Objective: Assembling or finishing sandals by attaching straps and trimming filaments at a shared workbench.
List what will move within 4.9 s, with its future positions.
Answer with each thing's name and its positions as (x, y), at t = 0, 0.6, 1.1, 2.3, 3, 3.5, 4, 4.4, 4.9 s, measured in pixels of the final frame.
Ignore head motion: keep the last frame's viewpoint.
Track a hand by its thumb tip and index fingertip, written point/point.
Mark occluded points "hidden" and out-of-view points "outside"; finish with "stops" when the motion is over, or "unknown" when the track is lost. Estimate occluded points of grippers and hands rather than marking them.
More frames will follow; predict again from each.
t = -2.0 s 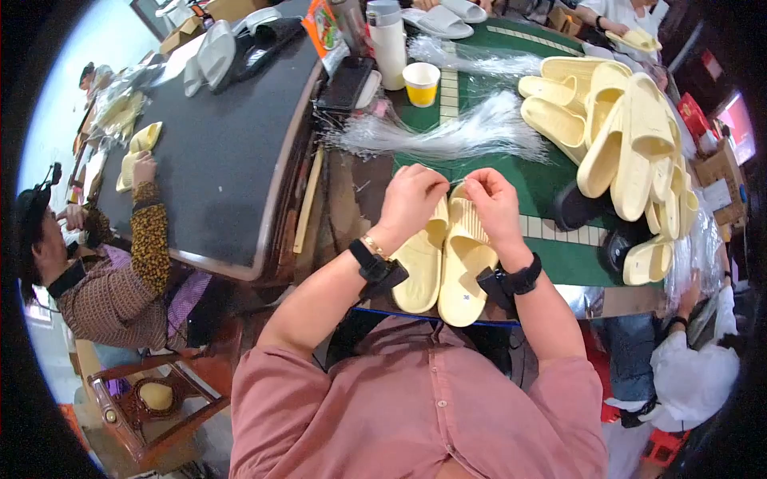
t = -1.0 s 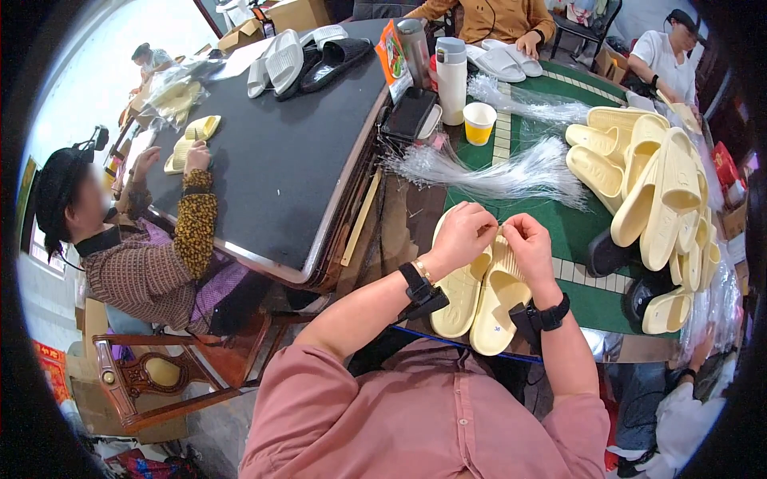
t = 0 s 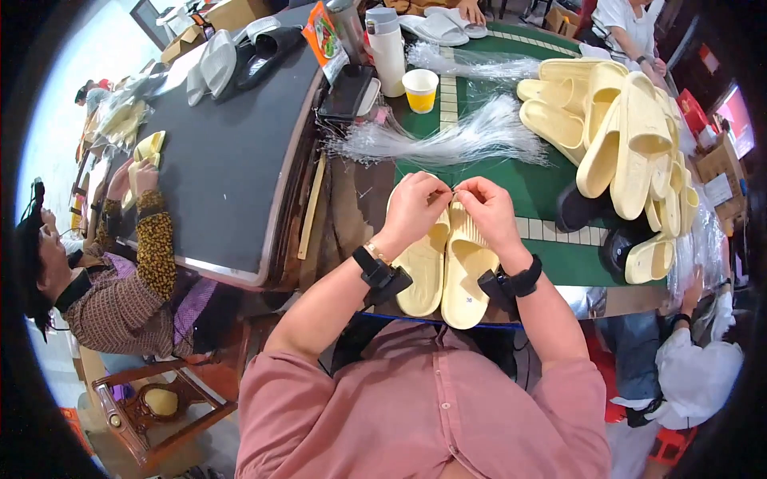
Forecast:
left hand: (447, 197)/(443, 194) (445, 196)/(441, 192) (446, 196)/(443, 193) (437, 201)/(435, 196) (438, 202)/(433, 198) (435, 203)/(432, 199) (432, 205)/(430, 201) (432, 205)/(429, 199) (433, 197)/(429, 177)
right hand: (462, 193)/(460, 192) (459, 193)/(457, 192) (461, 194)/(457, 193) (452, 199)/(452, 196) (451, 200)/(450, 198) (451, 201)/(450, 199) (449, 205)/(448, 201) (451, 202)/(449, 200) (555, 164)/(553, 162)

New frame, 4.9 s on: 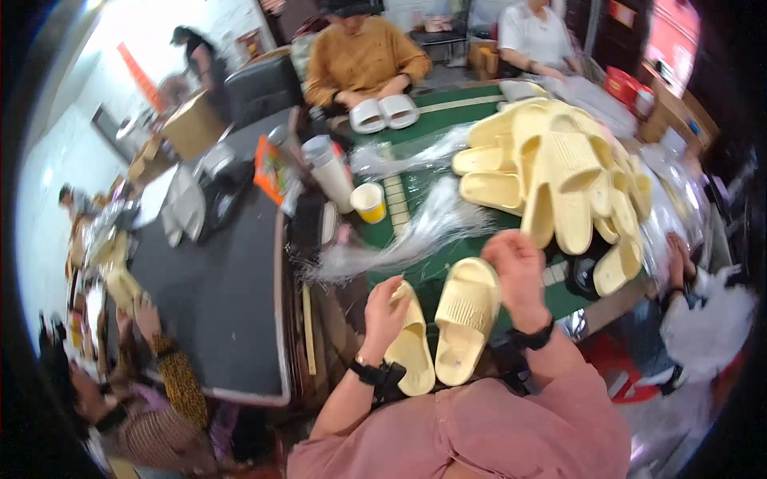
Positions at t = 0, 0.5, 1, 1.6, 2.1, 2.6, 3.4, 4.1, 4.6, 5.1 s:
yellow slide sandal: (411, 345) (411, 345) (411, 345) (411, 345) (411, 345) (411, 345) (401, 319) (516, 206) (580, 128) (580, 132)
yellow slide sandal: (466, 320) (466, 320) (466, 320) (466, 320) (466, 320) (468, 294) (451, 289) (548, 136) (619, 143) (616, 148)
white slide sandal: (187, 201) (187, 201) (187, 201) (187, 201) (185, 200) (151, 225) (231, 260) (331, 314) (382, 349) (426, 372)
white slide sandal: (171, 224) (171, 224) (171, 224) (171, 224) (168, 216) (156, 175) (306, 342) (266, 281) (331, 305) (410, 305)
left hand: (406, 294)/(399, 279) (384, 281)/(379, 268) (199, 225)/(203, 226) (195, 224)/(214, 233) (187, 237)/(192, 235) (149, 257)/(154, 252) (193, 326)/(201, 319) (229, 348)/(227, 323) (270, 342)/(283, 335) (316, 351)/(318, 330)
right hand: (496, 244)/(494, 243) (597, 230)/(594, 230) (463, 331)/(474, 323) (458, 335)/(470, 332) (456, 335)/(469, 335) (430, 316)/(455, 303) (423, 307)/(434, 300) (551, 199)/(555, 183) (570, 163)/(578, 151) (438, 338)/(441, 314)

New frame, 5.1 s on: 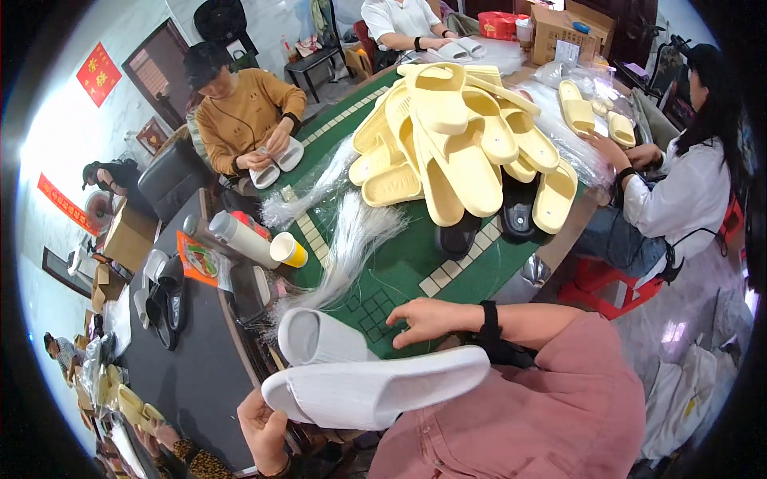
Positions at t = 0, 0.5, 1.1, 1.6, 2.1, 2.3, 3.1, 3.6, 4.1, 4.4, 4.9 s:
white slide sandal: (374, 389) (380, 392) (338, 371) (348, 364) (308, 369) stops
white slide sandal: (324, 339) (361, 353) (405, 311) (408, 317) (386, 318) stops
thin clear plastic tie: hidden hidden hidden hidden (375, 320) (375, 324) (377, 343) (378, 353) (411, 396) (403, 384) (396, 374)
left hand: (281, 406)/(280, 387) (310, 414)/(309, 401) (307, 336)/(301, 321) (364, 360)/(341, 332) (374, 348)/(365, 333) (403, 347)/(404, 344) (415, 348)/(420, 351) (334, 351)/(349, 349) (371, 382)/(381, 396) stops
right hand: (397, 346)/(394, 322) (372, 353)/(362, 344) (420, 289)/(425, 282) (415, 302)/(432, 293) (386, 307)/(388, 309) (369, 350)/(368, 352) (368, 325)/(368, 338) (410, 349)/(410, 345) (421, 376)/(424, 372) (413, 364)/(417, 360) (408, 354)/(411, 352)

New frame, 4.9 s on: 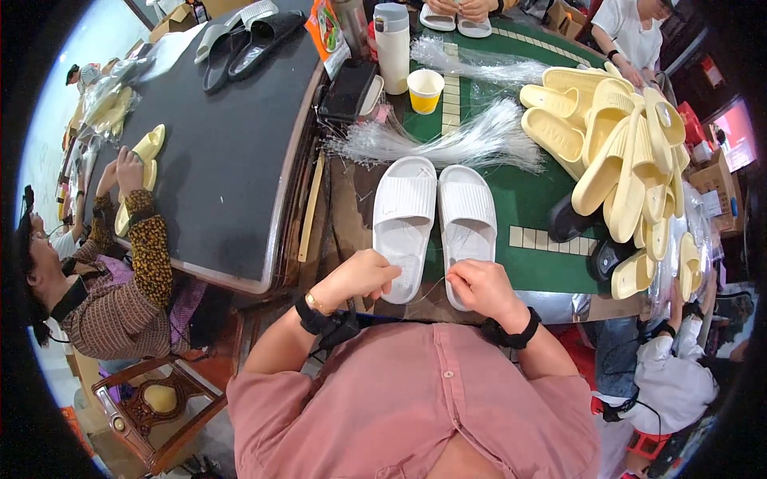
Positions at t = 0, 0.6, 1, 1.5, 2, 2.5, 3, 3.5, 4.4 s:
thin clear plastic tie: (424, 283) (417, 223) hidden hidden hidden hidden (467, 172) (448, 232) (454, 233)
left hand: (400, 270)/(384, 291) (386, 206)/(377, 213) (393, 168)/(382, 170) (417, 156)/(416, 152) (465, 180)/(465, 183) (462, 171)/(458, 171) (454, 178)/(456, 177) (420, 310)/(431, 305) (424, 305)/(419, 301)
right hand: (452, 276)/(454, 276) (466, 255)/(463, 234) (450, 247)/(457, 222) (450, 246)/(454, 227) (450, 245)/(455, 225) (489, 219)/(488, 210) (463, 179)/(463, 178) (461, 176)/(461, 176) (469, 178)/(467, 177)

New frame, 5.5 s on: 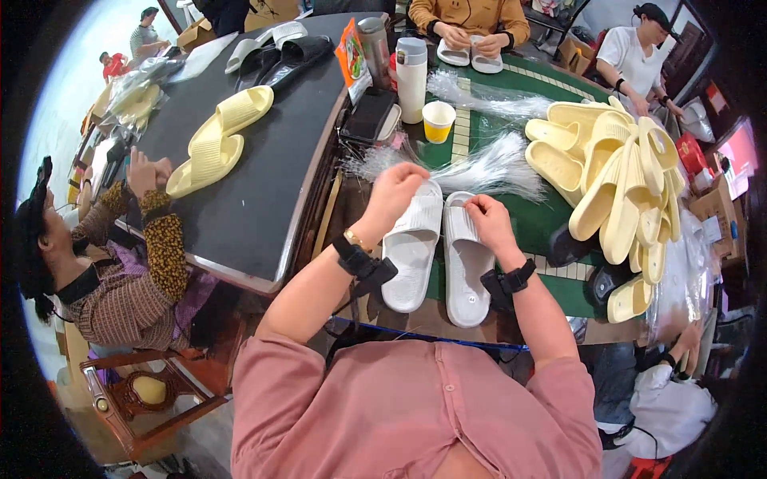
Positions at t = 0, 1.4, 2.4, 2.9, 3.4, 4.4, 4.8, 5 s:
white slide sandal: (411, 245) (411, 245) (411, 245) (411, 245) (423, 253) (655, 244) (650, 264) (650, 264)
white slide sandal: (467, 259) (467, 259) (467, 240) (467, 241) (474, 241) (676, 292) (653, 302) (653, 302)
yellow slide sandal: (205, 165) (196, 161) (242, 114) (270, 109) (354, 144) (395, 211) (419, 240) (424, 245)
yellow slide sandal: (234, 116) (234, 116) (250, 146) (302, 165) (381, 222) (417, 276) (458, 280) (463, 291)
left hand: (418, 174)/(423, 177) (251, 137)/(238, 125) (222, 133)/(223, 128) (257, 157)/(254, 144) (327, 206)/(313, 194) (361, 255)/(357, 244) (413, 268)/(409, 258) (429, 283)/(422, 276)
right hand: (469, 205)/(469, 205) (647, 207)/(644, 204) (429, 256)/(450, 257) (434, 248)/(455, 255) (448, 249)/(453, 254) (668, 261)/(665, 265) (544, 284)/(545, 279) (476, 294)/(484, 278)

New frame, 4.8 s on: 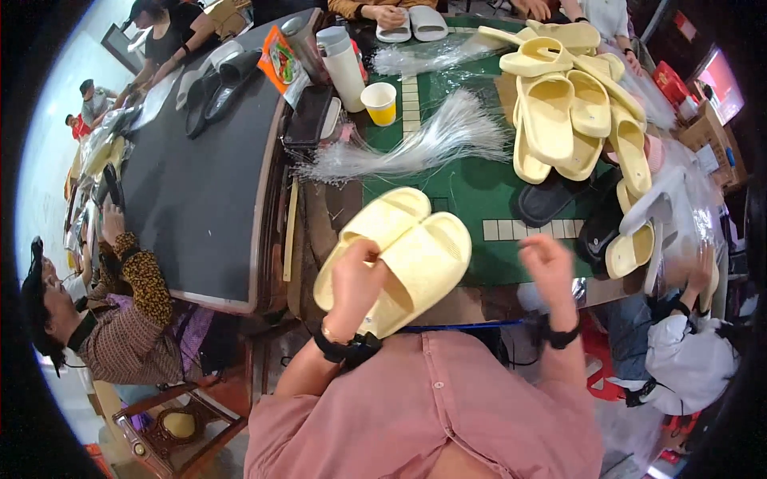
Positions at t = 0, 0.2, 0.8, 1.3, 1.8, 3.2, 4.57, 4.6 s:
yellow slide sandal: (416, 271) (427, 282) (435, 240) (442, 243) stops
left hand: (381, 261)/(376, 251) (403, 273)/(394, 266) (410, 230)/(396, 235) (443, 289)/(444, 281) (364, 241)/(377, 243) (371, 285)/(372, 283) (365, 248)/(359, 246) (362, 246)/(355, 241)
right hand: (528, 253)/(529, 247) (456, 275)/(464, 256) (480, 216)/(478, 212) (420, 231)/(406, 233) (420, 279)/(417, 270) (429, 293)/(432, 292) (446, 264)/(443, 248) (449, 266)/(444, 248)

